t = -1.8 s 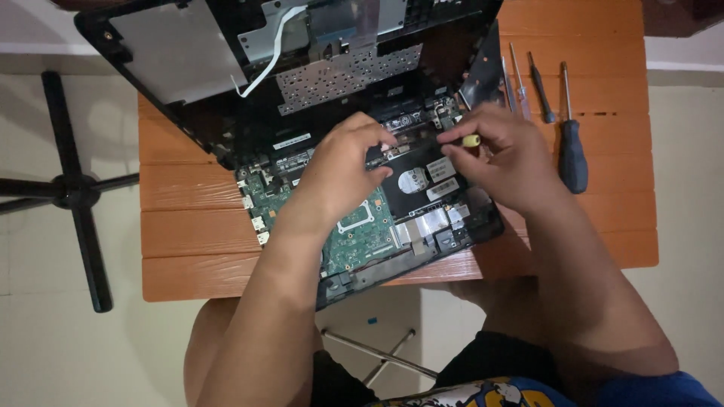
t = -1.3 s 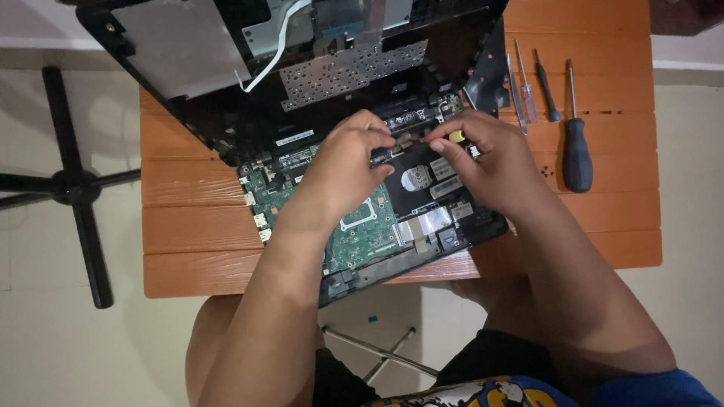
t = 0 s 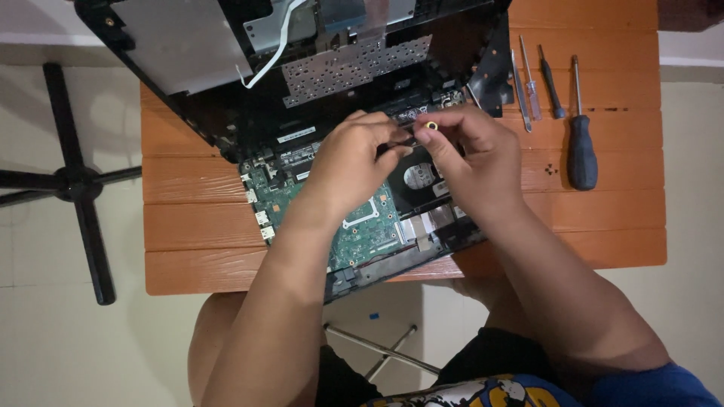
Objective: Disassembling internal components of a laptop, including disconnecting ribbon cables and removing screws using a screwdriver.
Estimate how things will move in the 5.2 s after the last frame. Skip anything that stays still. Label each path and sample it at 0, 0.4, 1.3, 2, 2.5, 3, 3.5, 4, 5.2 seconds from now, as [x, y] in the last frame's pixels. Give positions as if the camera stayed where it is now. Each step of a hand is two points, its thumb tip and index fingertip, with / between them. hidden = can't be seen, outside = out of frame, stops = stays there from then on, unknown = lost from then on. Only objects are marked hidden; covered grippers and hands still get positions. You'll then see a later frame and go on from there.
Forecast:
black precision screwdriver with yellow cap: [419, 132] [418, 134] [419, 134] [495, 115] [514, 113] [497, 113] [447, 125] [449, 128] [429, 140]
left hand: [402, 154]/[410, 142] [412, 147]/[420, 140] [410, 148]/[424, 136] [439, 166]/[447, 144] [457, 160]/[461, 138] [431, 131]/[431, 133] [390, 186]/[376, 163] [392, 188]/[377, 158] [389, 186]/[376, 156]
right hand: [421, 130]/[420, 119] [416, 129]/[420, 118] [415, 131]/[420, 121] [555, 87]/[531, 86] [570, 90]/[548, 76] [528, 105]/[511, 104] [469, 111]/[457, 115] [472, 115]/[463, 120] [425, 136]/[423, 134]

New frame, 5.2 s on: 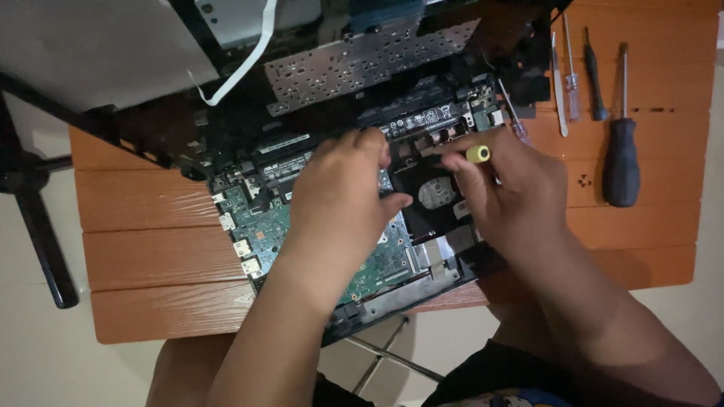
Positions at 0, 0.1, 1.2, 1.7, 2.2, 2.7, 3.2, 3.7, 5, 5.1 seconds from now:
black precision screwdriver with yellow cap: [455, 157] [452, 156] [455, 143] [448, 151] [449, 149] [448, 143] [447, 145] [450, 148] stops
left hand: [398, 206]/[384, 170] [407, 183]/[398, 153] [427, 162]/[444, 148] [429, 162]/[444, 160] [437, 160]/[448, 152] [425, 157]/[445, 145] [438, 153]/[421, 155] [433, 161]/[451, 144] [435, 165]/[456, 151] [433, 159]/[439, 154]
right hand: [450, 152]/[448, 149] [444, 156]/[449, 155] [450, 138]/[456, 127] [441, 151]/[445, 139] [441, 147]/[446, 136] [445, 144]/[447, 137] [441, 144]/[448, 138] [450, 158]/[439, 131] [441, 157]/[458, 149] [439, 152]/[453, 148]

